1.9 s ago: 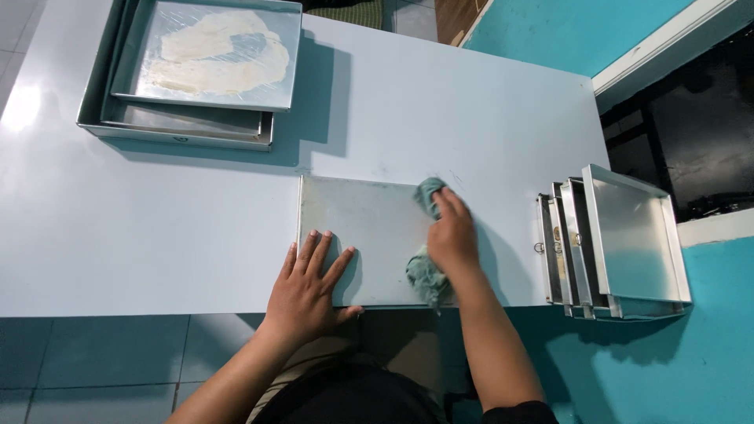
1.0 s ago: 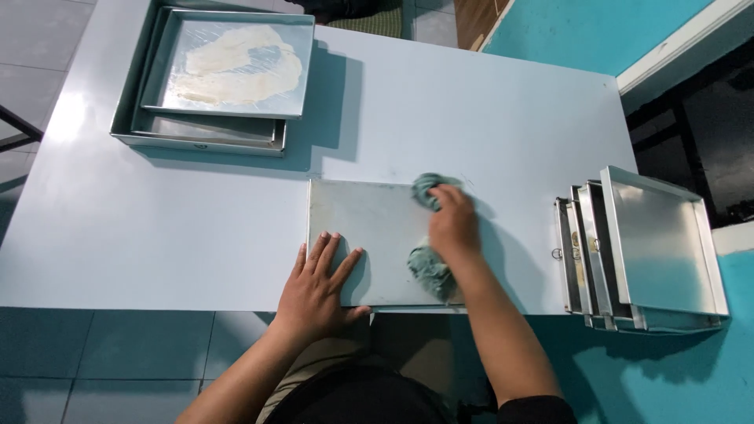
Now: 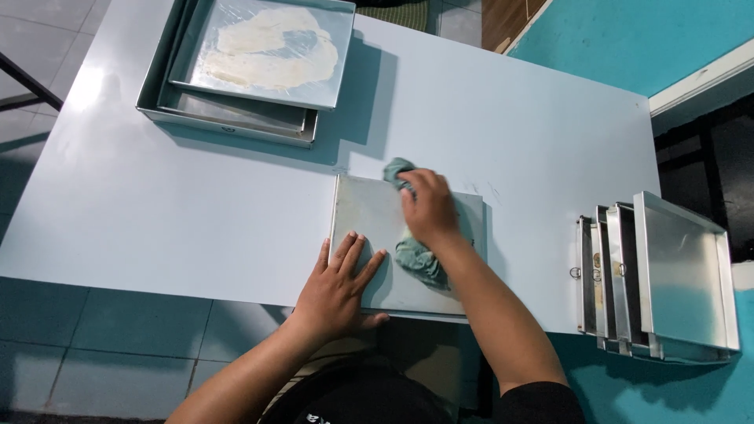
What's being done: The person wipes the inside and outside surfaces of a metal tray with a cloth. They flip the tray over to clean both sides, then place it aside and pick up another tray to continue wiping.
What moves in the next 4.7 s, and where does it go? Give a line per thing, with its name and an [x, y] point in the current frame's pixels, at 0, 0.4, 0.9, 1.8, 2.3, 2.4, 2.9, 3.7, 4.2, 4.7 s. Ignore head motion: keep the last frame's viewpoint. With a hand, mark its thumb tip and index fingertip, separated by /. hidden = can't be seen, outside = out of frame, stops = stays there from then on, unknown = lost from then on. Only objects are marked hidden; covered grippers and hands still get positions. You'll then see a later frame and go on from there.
teal cleaning cloth: [411, 230] [353, 224] [362, 215] [466, 247] [467, 293] [468, 289] [397, 249] [399, 249] [458, 255] [408, 263]
flat dull metal tray: [405, 247] [405, 247] [408, 251] [410, 251] [409, 250] [411, 251] [411, 247] [415, 248] [413, 248] [421, 257]
right hand: [405, 191]/[400, 175] [348, 229]/[328, 220] [342, 201]/[334, 175] [460, 225]/[494, 199] [470, 273]/[492, 266] [471, 256]/[489, 251] [389, 282]/[383, 237] [402, 258]/[395, 225] [470, 255]/[483, 228] [413, 262]/[417, 233]

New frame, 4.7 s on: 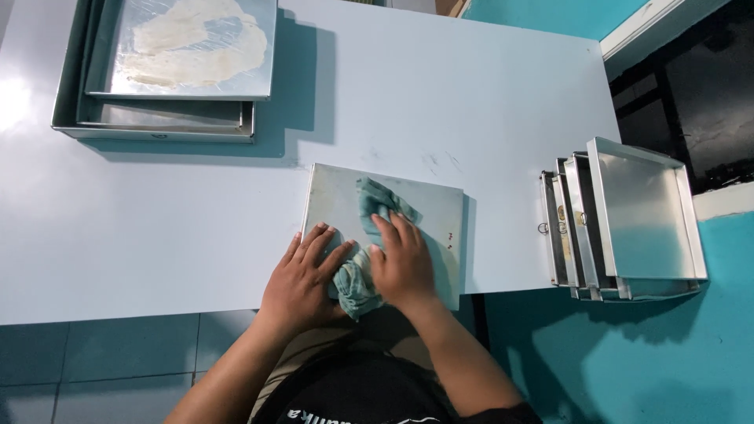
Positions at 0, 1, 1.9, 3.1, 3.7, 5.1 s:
teal cleaning cloth: [370, 245] [424, 218] [421, 234] [344, 278] [428, 251] [333, 272]
flat dull metal tray: [383, 237] [381, 229] [381, 233] [381, 235] [381, 231] [367, 232]
left hand: [359, 314]/[352, 245] [364, 300]/[347, 240] [362, 295]/[345, 244] [316, 214]/[316, 189] [276, 224]/[281, 205] [308, 286]/[289, 254]
right hand: [375, 244]/[375, 213] [407, 236]/[419, 225] [414, 260]/[421, 236] [355, 320]/[340, 286] [431, 276]/[420, 253] [344, 306]/[328, 278]

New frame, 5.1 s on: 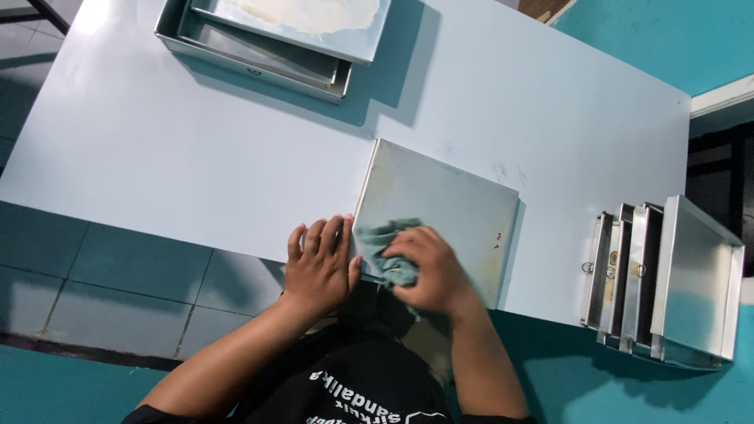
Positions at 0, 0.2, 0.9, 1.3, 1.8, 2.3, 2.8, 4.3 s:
teal cleaning cloth: [389, 251] [372, 248] [370, 209] [399, 171] [388, 172] [489, 189] [408, 225] [506, 242]
left hand: [361, 258]/[350, 221] [357, 256]/[349, 220] [357, 258]/[348, 216] [358, 261]/[363, 226] [402, 287]/[388, 222] stops
right hand: [391, 287]/[383, 256] [375, 279]/[365, 249] [377, 245]/[369, 205] [400, 200]/[404, 161] [388, 201]/[391, 162] [488, 208]/[499, 180] [402, 258]/[402, 226] [499, 251]/[517, 232]

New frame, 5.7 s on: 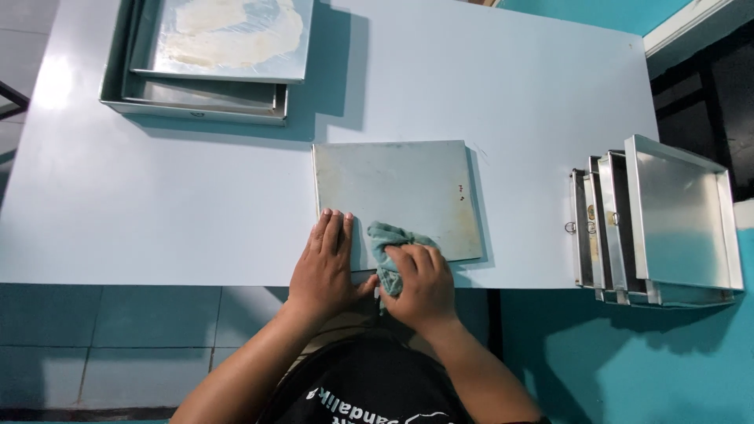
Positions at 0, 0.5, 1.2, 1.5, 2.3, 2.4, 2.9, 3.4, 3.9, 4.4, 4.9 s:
teal cleaning cloth: [391, 252] [461, 247] [389, 253] [431, 251] [375, 260] [405, 250] [386, 246] [472, 212] [432, 229] [416, 237] [446, 183]
left hand: [381, 275]/[349, 219] [378, 288]/[349, 220] [353, 289]/[354, 224] [345, 289]/[360, 232] [351, 290]/[359, 232] [354, 295]/[358, 230] [373, 280]/[362, 231] [370, 278]/[364, 230] [364, 282]/[356, 229] [394, 288]/[396, 251] [383, 277]/[394, 252]
right hand: [384, 280]/[387, 249] [458, 268]/[464, 241] [389, 278]/[390, 248] [431, 273]/[432, 242] [374, 280]/[376, 258] [402, 262]/[411, 241] [381, 258]/[386, 234] [471, 207]/[488, 192] [427, 237]/[439, 219] [410, 248]/[419, 226] [449, 179]/[459, 158]

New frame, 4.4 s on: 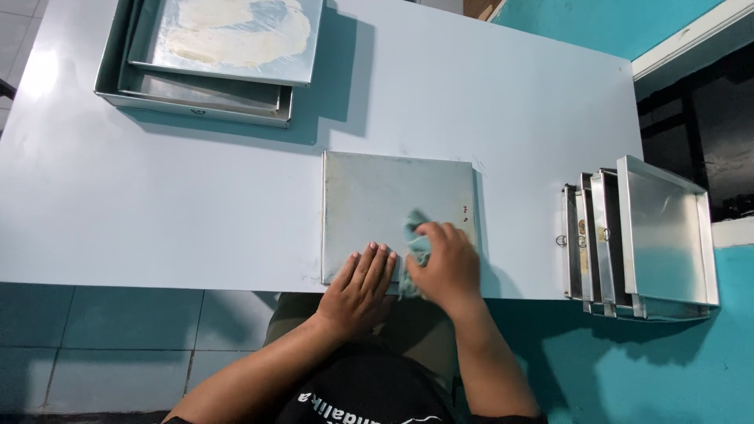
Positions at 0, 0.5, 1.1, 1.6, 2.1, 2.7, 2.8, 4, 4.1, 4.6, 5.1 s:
teal cleaning cloth: [416, 246] [446, 194] [350, 233] [349, 167] [342, 212] [341, 158] [355, 160] [460, 191] [467, 188] [416, 224] [474, 197]
left hand: [392, 296]/[397, 260] [381, 284]/[394, 260] [372, 293]/[379, 278] [384, 275]/[393, 262] [383, 283]/[392, 266] [383, 277]/[396, 260] [382, 277]/[396, 261] [379, 284]/[393, 259] [379, 281]/[394, 258] [377, 284]/[396, 258] [396, 295]/[397, 263]
right hand: [410, 257]/[419, 235] [449, 189]/[459, 170] [328, 295]/[316, 276] [328, 195]/[314, 195] [335, 229]/[315, 215] [339, 158]/[339, 132] [354, 162]/[358, 135] [462, 192]/[475, 167] [469, 190]/[485, 166] [415, 241]/[422, 209] [468, 195]/[487, 176]

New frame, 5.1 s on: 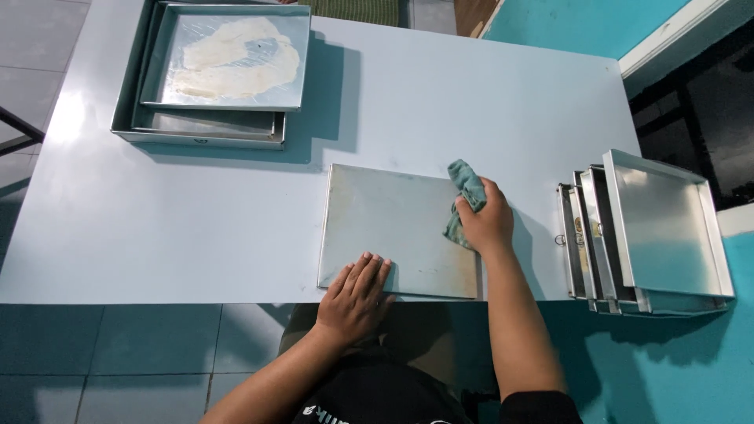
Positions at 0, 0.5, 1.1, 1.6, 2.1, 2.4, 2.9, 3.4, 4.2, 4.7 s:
teal cleaning cloth: [465, 200] [463, 268] [453, 263] [364, 247] [449, 233] [352, 238] [452, 228] [353, 239] [360, 234] [433, 189]
left hand: [393, 300]/[390, 267] [392, 295]/[392, 264] [373, 296]/[341, 236] [372, 297]/[342, 237] stops
right hand: [458, 199]/[476, 180] [458, 274]/[473, 250] [458, 276]/[463, 249] [362, 266]/[360, 234] [450, 240]/[461, 212] [353, 261]/[351, 223] [453, 234]/[465, 207] [360, 263]/[349, 224] [366, 252]/[352, 222] [435, 194]/[440, 171]

